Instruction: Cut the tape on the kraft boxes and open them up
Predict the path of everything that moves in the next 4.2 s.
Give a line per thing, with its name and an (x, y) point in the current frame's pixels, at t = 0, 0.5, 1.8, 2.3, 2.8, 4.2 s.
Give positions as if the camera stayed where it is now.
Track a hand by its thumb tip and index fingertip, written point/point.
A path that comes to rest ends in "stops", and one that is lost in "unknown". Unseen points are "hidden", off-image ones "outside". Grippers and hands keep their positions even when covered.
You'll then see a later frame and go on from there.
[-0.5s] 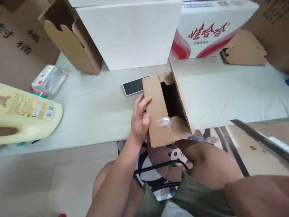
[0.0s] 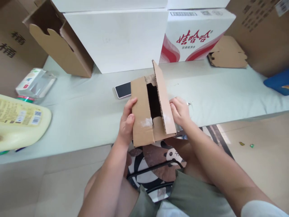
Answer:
kraft cardboard box: (153, 107) (144, 105) (147, 102) (135, 117) (128, 122) (253, 45)
left hand: (132, 115)/(136, 101) (124, 110)/(121, 106) (116, 108)/(112, 105) unknown
right hand: (171, 102)/(168, 108) (180, 101)/(173, 99) (186, 108)/(181, 102) (176, 108)/(176, 103) (168, 112)/(168, 108) (226, 92)/(230, 90)

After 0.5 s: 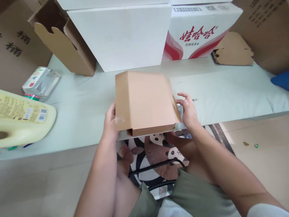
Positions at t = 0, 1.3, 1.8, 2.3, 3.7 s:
kraft cardboard box: (147, 102) (150, 99) (138, 115) (131, 120) (259, 41)
left hand: (127, 108)/(123, 104) (119, 106)/(115, 103) unknown
right hand: (183, 99)/(176, 97) (188, 106)/(184, 100) (179, 106)/(179, 101) (170, 110)/(171, 106) (230, 90)/(234, 88)

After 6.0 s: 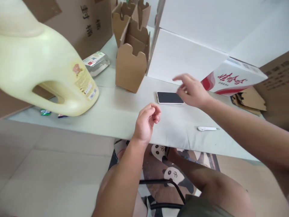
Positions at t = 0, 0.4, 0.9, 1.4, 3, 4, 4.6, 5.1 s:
kraft cardboard box: (133, 59) (131, 65) (214, 130) (236, 129) (226, 133) (212, 122) (225, 114) (215, 131)
left hand: (157, 109)/(159, 114) (135, 102)/(136, 105) (158, 101)/(163, 100) (177, 113)/(175, 110) (192, 120)/(182, 126) (172, 104)/(170, 106) (187, 119)/(181, 114) (182, 111)/(176, 119)
right hand: (178, 92)/(171, 84) (148, 72)/(143, 64) (238, 144)/(244, 138) (225, 136)/(240, 125) unknown

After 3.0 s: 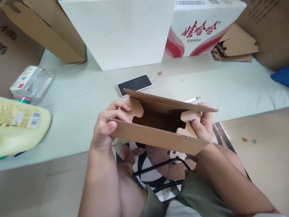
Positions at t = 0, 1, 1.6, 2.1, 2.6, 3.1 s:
kraft cardboard box: (158, 124) (143, 112) (161, 94) (158, 118) (159, 126) (152, 128)
left hand: (118, 122)/(129, 124) (104, 105)/(109, 106) (131, 115)/(140, 104) (132, 104)/(143, 110) (139, 107)/(136, 102) (138, 112)/(133, 93)

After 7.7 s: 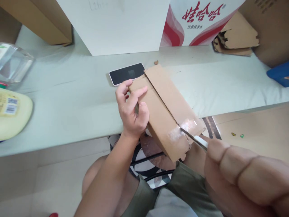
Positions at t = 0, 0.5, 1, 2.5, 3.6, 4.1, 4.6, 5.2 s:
kraft cardboard box: (166, 113) (166, 111) (164, 111) (155, 83) (163, 86) (161, 93) (144, 106) (140, 81)
left hand: (142, 104)/(147, 90) (141, 104)/(144, 89) (139, 104)/(143, 90) (127, 90)/(125, 89) (144, 111)/(133, 88) unknown

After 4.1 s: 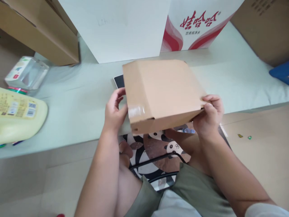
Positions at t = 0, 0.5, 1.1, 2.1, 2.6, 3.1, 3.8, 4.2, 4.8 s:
kraft cardboard box: (163, 95) (146, 107) (142, 85) hidden hidden hidden hidden hidden hidden
kraft cardboard box: (43, 33) (43, 33) (43, 33) (43, 33) (43, 33) (43, 33) (37, 24) (118, 111) (143, 113)
right hand: (204, 104)/(201, 102) (193, 104)/(196, 98) (183, 100)/(182, 105) unknown

